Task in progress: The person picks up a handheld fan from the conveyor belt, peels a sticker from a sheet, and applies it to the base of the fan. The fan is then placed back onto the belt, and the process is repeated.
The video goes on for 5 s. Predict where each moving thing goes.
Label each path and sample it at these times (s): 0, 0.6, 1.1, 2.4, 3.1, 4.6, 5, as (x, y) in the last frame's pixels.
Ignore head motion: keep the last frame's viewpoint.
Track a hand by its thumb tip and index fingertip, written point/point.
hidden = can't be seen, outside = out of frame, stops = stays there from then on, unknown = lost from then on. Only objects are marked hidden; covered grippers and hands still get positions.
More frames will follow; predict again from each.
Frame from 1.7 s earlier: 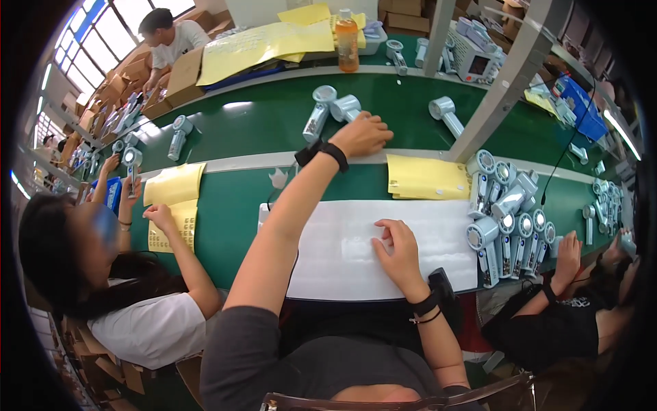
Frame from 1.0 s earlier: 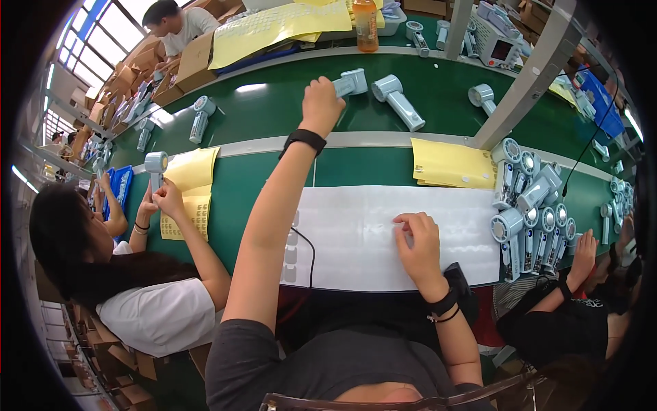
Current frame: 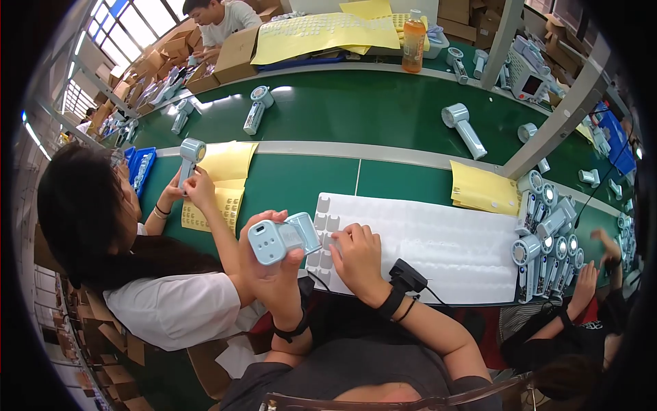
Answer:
light blue handheld fan: (285, 237) (385, 237) (404, 242) (465, 221) (487, 185) (479, 104) (488, 123)
light blue handheld fan: (257, 109) (257, 109) (257, 109) (257, 109) (257, 109) (257, 109) (388, 97)
left hand: (298, 249)/(265, 214) (397, 258)/(388, 228) (410, 263)/(410, 235) (445, 272)/(463, 244) (461, 216)/(462, 192) (462, 156)/(462, 143) (360, 120)/(349, 107)
right hand: (336, 246)/(335, 239) (421, 245)/(428, 230) (415, 259)/(441, 231) (457, 248)/(444, 224) (470, 200)/(467, 185) (425, 228)/(421, 226) (424, 224)/(420, 223)

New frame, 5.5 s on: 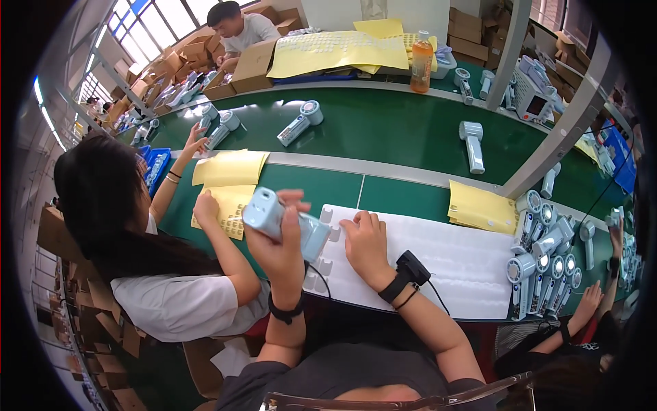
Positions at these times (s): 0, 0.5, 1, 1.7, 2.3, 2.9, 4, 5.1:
light blue handheld fan: (285, 224) (282, 226) (302, 229) (366, 246) (363, 246) (432, 163) (460, 149) (460, 149)
light blue handheld fan: (301, 122) (301, 122) (301, 122) (301, 122) (301, 122) (301, 122) (299, 142) (337, 255)
small gray sticker: hidden (333, 232) (353, 221) (388, 266) (386, 266) hidden hidden hidden
left hand: (292, 204)/(270, 190) (284, 232)/(277, 202) (319, 249)/(308, 209) (384, 280)/(388, 237) (397, 284)/(389, 241) (450, 204)/(455, 188) (326, 136)/(305, 125) (351, 293)/(353, 237)
right hand: (349, 235)/(344, 226) (341, 236)/(339, 232) (360, 222)/(361, 221) (393, 263)/(419, 235) (391, 266)/(415, 239) (441, 231)/(441, 222) (352, 267)/(345, 258) (388, 263)/(395, 247)

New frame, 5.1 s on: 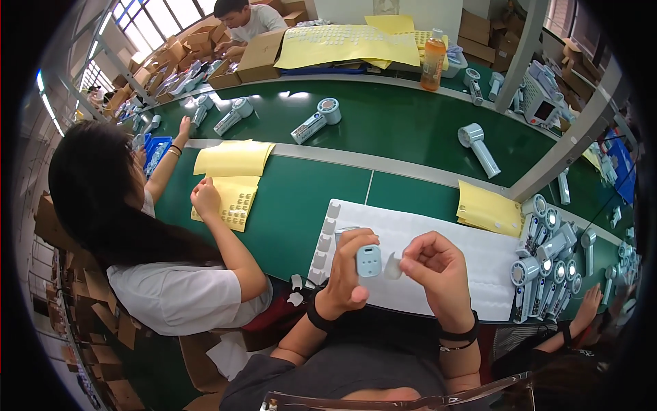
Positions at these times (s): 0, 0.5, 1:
light blue handheld fan: (359, 252) (378, 253) (378, 253)
left hand: (364, 291)/(367, 233) (385, 313)/(398, 250) (386, 313)/(399, 251)
right hand: (402, 261)/(409, 246) (403, 274)/(426, 242) (403, 271)/(425, 242)

